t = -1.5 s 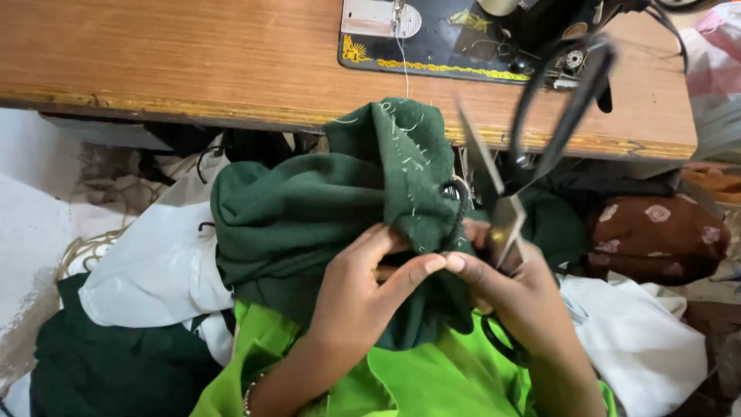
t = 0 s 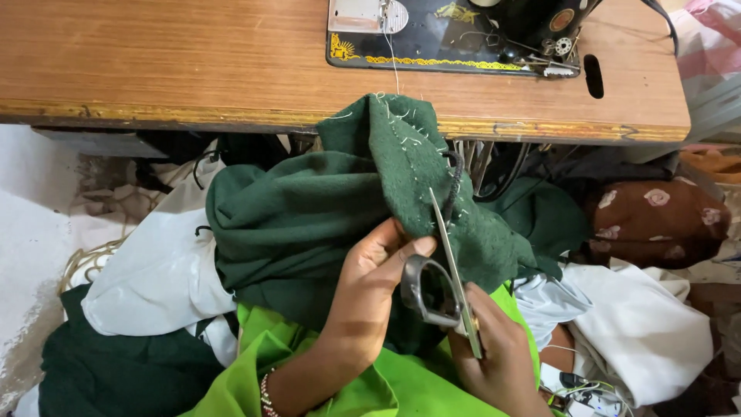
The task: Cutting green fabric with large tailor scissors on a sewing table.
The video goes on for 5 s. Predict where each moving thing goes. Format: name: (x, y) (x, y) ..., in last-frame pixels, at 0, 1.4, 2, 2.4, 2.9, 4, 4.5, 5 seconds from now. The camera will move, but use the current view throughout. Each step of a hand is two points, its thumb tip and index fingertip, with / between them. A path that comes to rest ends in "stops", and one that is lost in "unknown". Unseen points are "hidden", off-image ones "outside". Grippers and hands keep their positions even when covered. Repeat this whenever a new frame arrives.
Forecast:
large black-handled tailor scissors: (459, 299) (530, 262) (555, 158) (583, 237) (459, 313) (439, 306) (508, 273) (492, 191)
dark green garment with white stitches: (353, 220) (349, 225) (345, 216) (350, 214) (347, 220) (346, 213) stops
left hand: (428, 241)/(441, 220) (409, 233)/(420, 209) (409, 223)/(392, 227) (395, 230)/(400, 224) (393, 239)/(394, 235) (390, 235)/(397, 208) (381, 216)/(379, 219) (381, 215)/(388, 210)
right hand: (454, 316)/(459, 332) (477, 261)/(456, 254) (489, 180)/(485, 168) (557, 214)/(550, 202) (471, 333)/(457, 312) (422, 314)/(415, 311) (462, 266)/(448, 254) (446, 216)/(453, 200)

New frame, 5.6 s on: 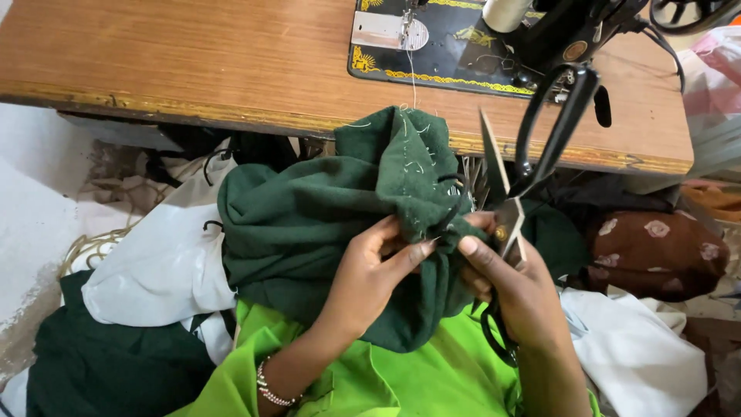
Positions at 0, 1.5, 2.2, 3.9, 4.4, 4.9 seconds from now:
large black-handled tailor scissors: (507, 218) (469, 318) (532, 264) (368, 203) (197, 194) (405, 234)
dark green garment with white stitches: (353, 217) (370, 223) (359, 217) (151, 148) outside (347, 175)
left hand: (432, 245)/(434, 226) (446, 291)/(450, 270) (418, 242)/(422, 244) unknown
right hand: (465, 246)/(464, 231) (460, 317)/(446, 327) (491, 259)/(512, 209) (342, 248)/(331, 217) (199, 225)/(182, 178) (550, 215)/(539, 204)

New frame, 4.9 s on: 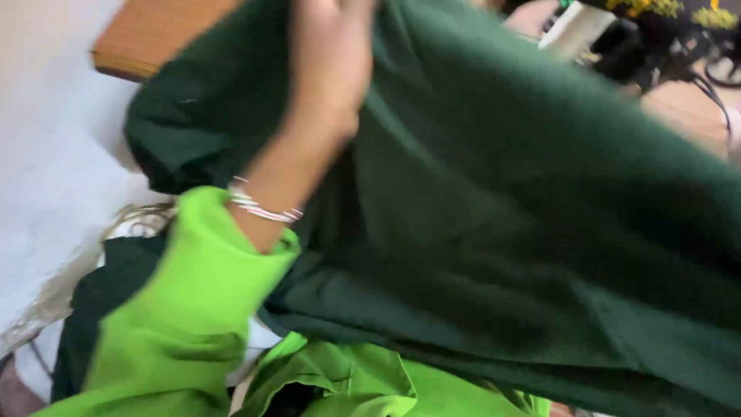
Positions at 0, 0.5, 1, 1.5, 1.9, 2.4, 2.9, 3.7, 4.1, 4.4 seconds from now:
large black-handled tailor scissors: (534, 284) (715, 386) (526, 251) (501, 290) (458, 298) (473, 301) (506, 277) (487, 296) (482, 299) (519, 309)
dark green garment with white stitches: (452, 197) (456, 248) (459, 250) (448, 251) (463, 237) (472, 231) (469, 235) (468, 243) (467, 241) (464, 250)
right hand: (669, 310)/(655, 294) outside/(692, 362) (504, 257)/(504, 227) (484, 282)/(479, 280) (464, 314)/(473, 310) (479, 310)/(477, 291) (508, 296)/(493, 279) (501, 310)/(495, 291) (484, 312)/(481, 295) (505, 295)/(499, 295)

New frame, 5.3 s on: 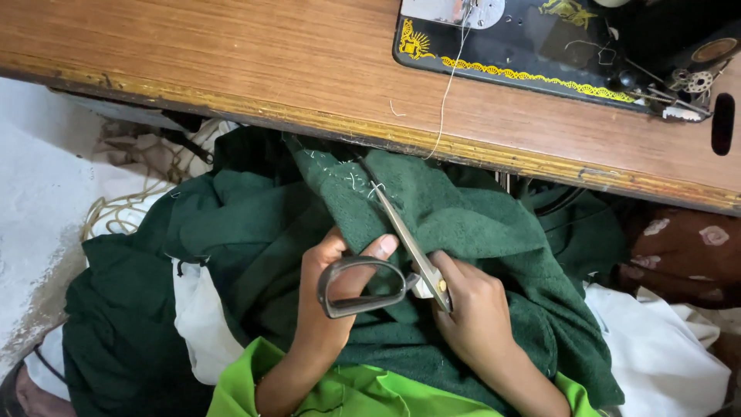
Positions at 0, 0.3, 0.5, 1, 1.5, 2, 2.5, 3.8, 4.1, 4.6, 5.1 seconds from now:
large black-handled tailor scissors: (428, 281) (425, 284) (432, 293) (427, 288) (450, 251) (436, 285) (440, 289) (492, 313) (514, 319) (454, 322) (433, 306)
dark green garment with white stitches: (376, 237) (373, 236) (390, 253) (387, 250) (387, 258) (386, 254) (392, 260) (392, 270) (394, 275) (382, 248) (385, 244)
left hand: (391, 241)/(395, 236) (390, 244)/(393, 237) (381, 239)/(384, 230) (384, 246)/(383, 236) (377, 249)/(374, 227) (370, 233)/(367, 218) (379, 244)/(382, 212) (402, 246)/(395, 225) (388, 247)/(393, 232) (393, 261)/(397, 236) (387, 263)/(388, 240)
right hand: (438, 293)/(435, 279) (439, 295)/(430, 275) (430, 279)/(438, 282) (434, 292)/(433, 282) (449, 274)/(440, 273) (453, 305)/(437, 283) (448, 293)/(441, 284) (463, 342)/(440, 353) (473, 331)/(456, 347) (454, 324)/(461, 329) (437, 314)/(439, 314)

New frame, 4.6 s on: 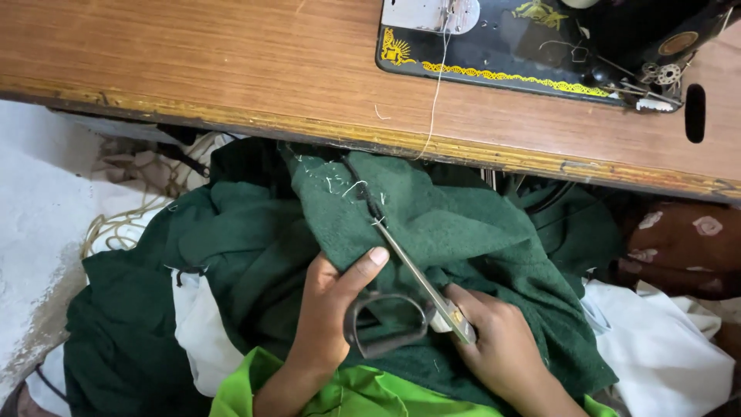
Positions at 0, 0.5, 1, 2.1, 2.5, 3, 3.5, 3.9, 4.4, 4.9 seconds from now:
large black-handled tailor scissors: (447, 315) (427, 301) (456, 307) (443, 304) (510, 295) (460, 317) (452, 314) (448, 311) (519, 296) (437, 302)
dark green garment with white stitches: (370, 243) (374, 240) (380, 257) (370, 258) stops
left hand: (381, 255)/(385, 231) (376, 258)/(377, 237) (372, 245)/(379, 219) (408, 287)/(407, 260) (404, 262)/(390, 244) (406, 269)/(397, 244) (407, 294)/(408, 275) (401, 296)/(400, 276) (393, 271)/(392, 244) (382, 268)/(376, 242)
right hand: (447, 318)/(454, 322) (431, 309)/(433, 309) (447, 300)/(452, 315) (448, 311)/(455, 316) (468, 282)/(461, 316) (450, 303)/(462, 317) (442, 299)/(457, 318) (439, 312)/(440, 318) (465, 288)/(454, 325) (448, 320)/(445, 319)

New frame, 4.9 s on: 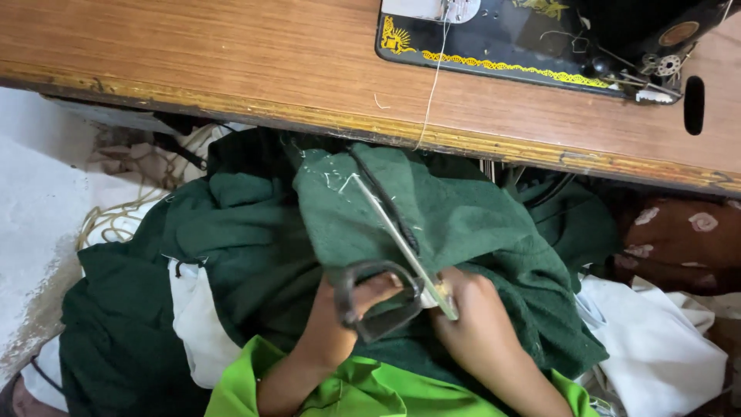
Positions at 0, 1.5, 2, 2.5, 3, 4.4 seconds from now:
large black-handled tailor scissors: (435, 294) (435, 280) (439, 289) (475, 264) (449, 303) (480, 222)
dark green garment with white stitches: (370, 246) (370, 244) (370, 249) (387, 268) stops
left hand: (380, 259)/(375, 233) (398, 273)/(413, 267) (396, 284)/(406, 275) (386, 245)/(380, 217) (372, 240)/(363, 206) (372, 230)/(364, 207)
right hand: (446, 312)/(443, 311) (441, 288)/(438, 289) (440, 299)/(448, 305) (439, 255)/(433, 286) (446, 300)/(446, 300) (437, 226)/(432, 183)

